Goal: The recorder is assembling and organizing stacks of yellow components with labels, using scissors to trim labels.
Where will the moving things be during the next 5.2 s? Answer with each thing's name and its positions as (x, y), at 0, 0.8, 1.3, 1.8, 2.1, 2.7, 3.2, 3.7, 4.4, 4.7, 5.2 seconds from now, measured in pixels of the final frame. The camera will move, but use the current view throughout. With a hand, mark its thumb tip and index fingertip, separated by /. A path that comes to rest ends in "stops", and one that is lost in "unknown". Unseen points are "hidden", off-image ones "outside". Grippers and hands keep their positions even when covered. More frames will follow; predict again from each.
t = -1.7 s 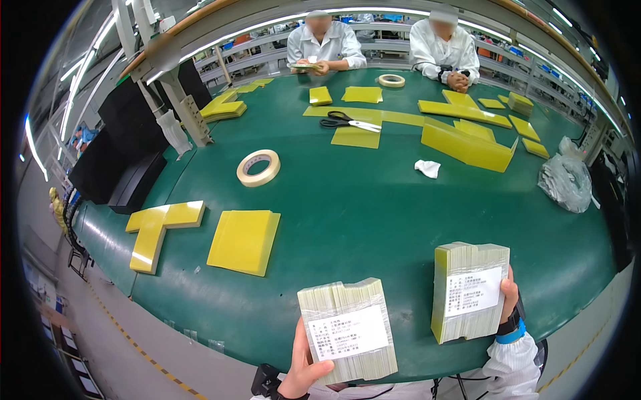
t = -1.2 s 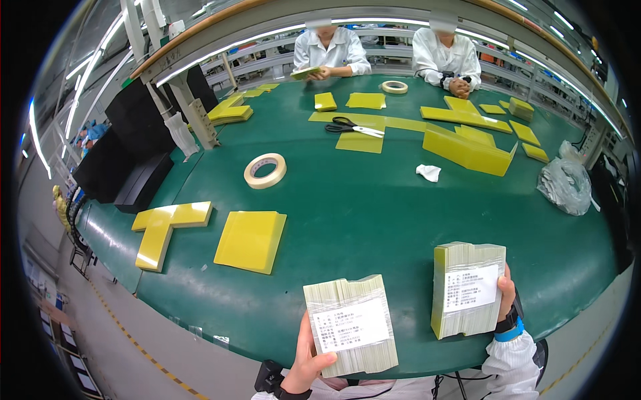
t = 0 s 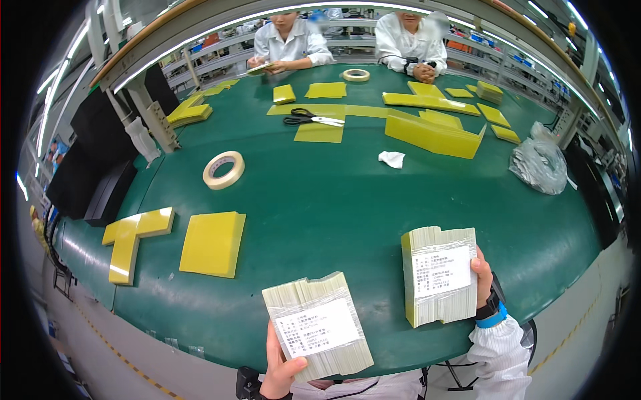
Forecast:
wrapped labeled stack of yellow sheets: (317, 327) hidden hidden (316, 327) (320, 324) (306, 321) (306, 317) (315, 300) (317, 299) (317, 300) (313, 307)
wrapped labeled stack of yellow sheets: (440, 276) (435, 279) (437, 278) (442, 279) (444, 277) (435, 280) (433, 276) (427, 267) stops
right hand: (477, 259)/(453, 239) (470, 269)/(453, 241) (469, 270)/(451, 240) (479, 267)/(455, 239) (482, 264)/(455, 240) (470, 269)/(451, 240) (458, 267)/(448, 240) (449, 249)/(438, 248) stops

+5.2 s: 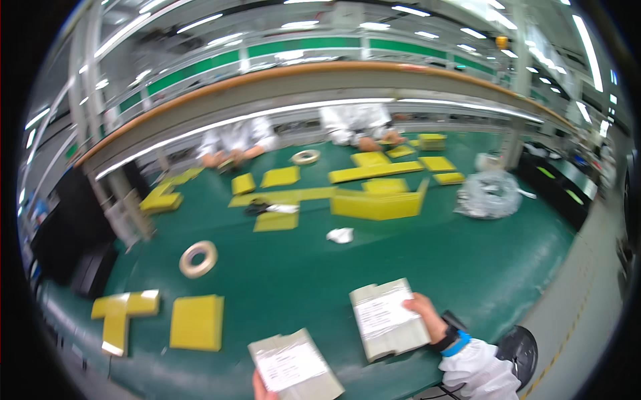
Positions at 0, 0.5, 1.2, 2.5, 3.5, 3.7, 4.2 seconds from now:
wrapped labeled stack of yellow sheets: (293, 368) (310, 371) (301, 372) (295, 361) stops
wrapped labeled stack of yellow sheets: (389, 319) (403, 317) (396, 321) (405, 295) (430, 273) stops
left hand: (274, 385)/(267, 365) (296, 390)/(272, 365) (279, 389)/(272, 367) (274, 387)/(268, 364) (274, 385)/(268, 363) (268, 385)/(263, 363) (278, 385)/(264, 363)
right hand: (407, 301)/(399, 301) (424, 297)/(405, 296) (412, 302)/(403, 300) (425, 284)/(421, 282) (456, 268)/(449, 263) (456, 270)/(448, 265) (450, 269)/(450, 269)

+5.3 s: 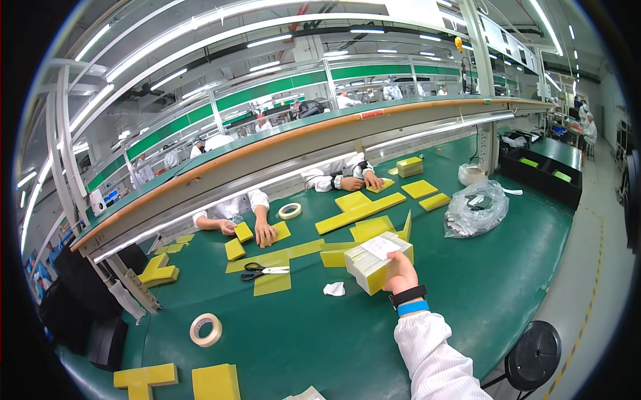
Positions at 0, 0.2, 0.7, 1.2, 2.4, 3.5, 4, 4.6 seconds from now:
wrapped labeled stack of yellow sheets: (378, 262) (385, 263) (397, 264) (408, 267) (390, 271) (442, 253) stops
right hand: (389, 252)/(387, 248) (396, 253)/(394, 248) (405, 253)/(403, 250) (409, 256)/(413, 252) (390, 299)/(408, 270) (432, 275)/(454, 258) (437, 270)/(456, 248) (434, 269)/(460, 248)

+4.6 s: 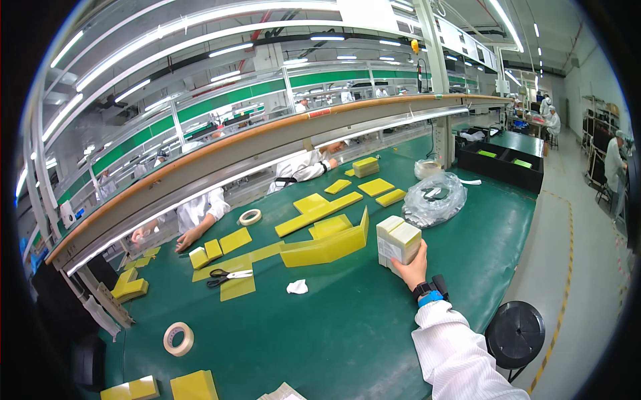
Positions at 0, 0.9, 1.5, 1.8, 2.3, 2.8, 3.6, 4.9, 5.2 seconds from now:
wrapped labeled stack of yellow sheets: (281, 393) (281, 391) (281, 391) (281, 391) (281, 396) (279, 395) outside outside outside
wrapped labeled stack of yellow sheets: (399, 243) (397, 244) (397, 243) (397, 245) (399, 245) (398, 243) (338, 303) (323, 368) (329, 359)
right hand: (394, 259)/(419, 238) (391, 260)/(413, 241) (393, 259)/(416, 242) (393, 258)/(414, 241) (395, 256)/(414, 242) (394, 258)/(415, 241) (360, 312)/(351, 284) (353, 367)/(318, 353) (334, 377)/(314, 350)

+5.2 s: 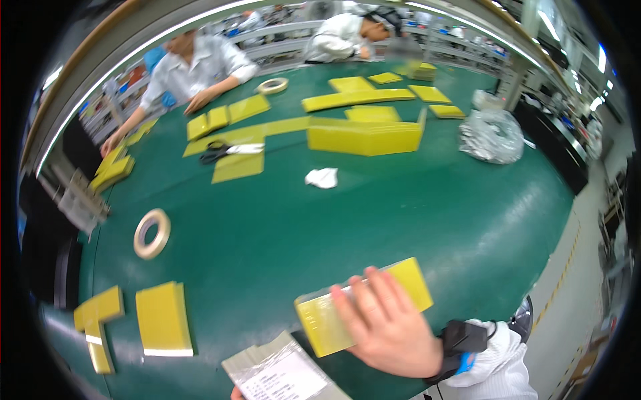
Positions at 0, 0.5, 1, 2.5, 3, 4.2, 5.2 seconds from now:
wrapped labeled stack of yellow sheets: (282, 372) (258, 353) (278, 377) (297, 394) outside outside outside
wrapped labeled stack of yellow sheets: (363, 306) (355, 310) (358, 307) (406, 243) stops
left hand: outside/(247, 380) outside/(238, 380) outside/(242, 380) outside/(240, 385) outside/(259, 364) outside/(251, 378) outside/(251, 378)
right hand: (358, 332)/(342, 288) (340, 335)/(332, 298) (356, 321)/(341, 285) (362, 358)/(365, 293) outside outside/(298, 397) outside/(299, 369)

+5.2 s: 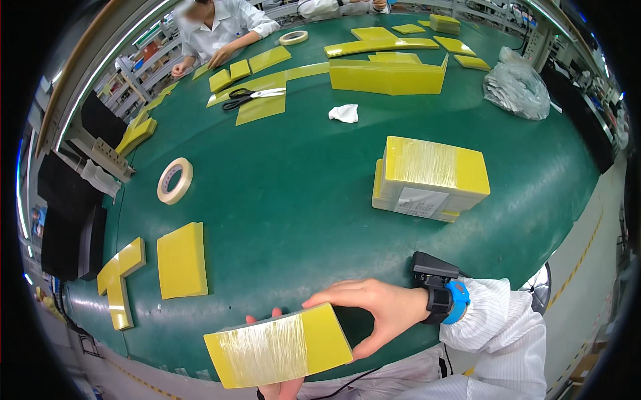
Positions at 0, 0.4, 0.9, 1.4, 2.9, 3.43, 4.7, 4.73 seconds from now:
wrapped labeled stack of yellow sheets: (277, 346) (271, 339) (264, 329) (270, 324) (289, 359) (306, 354) (366, 323) (366, 321)
left hand: (251, 356)/(263, 319) (256, 372)/(258, 318) (248, 365)/(263, 315) (256, 361)/(280, 319) (239, 350)/(241, 318) (248, 355)/(244, 319) (350, 364)/(300, 319) (351, 362)/(301, 318)
right hand: (350, 356)/(308, 303) (344, 356)/(302, 296) (338, 349)/(297, 285) (341, 350)/(304, 274) (337, 351)/(318, 314) (349, 347)/(327, 309) (375, 322)/(350, 271) (375, 321)/(350, 270)

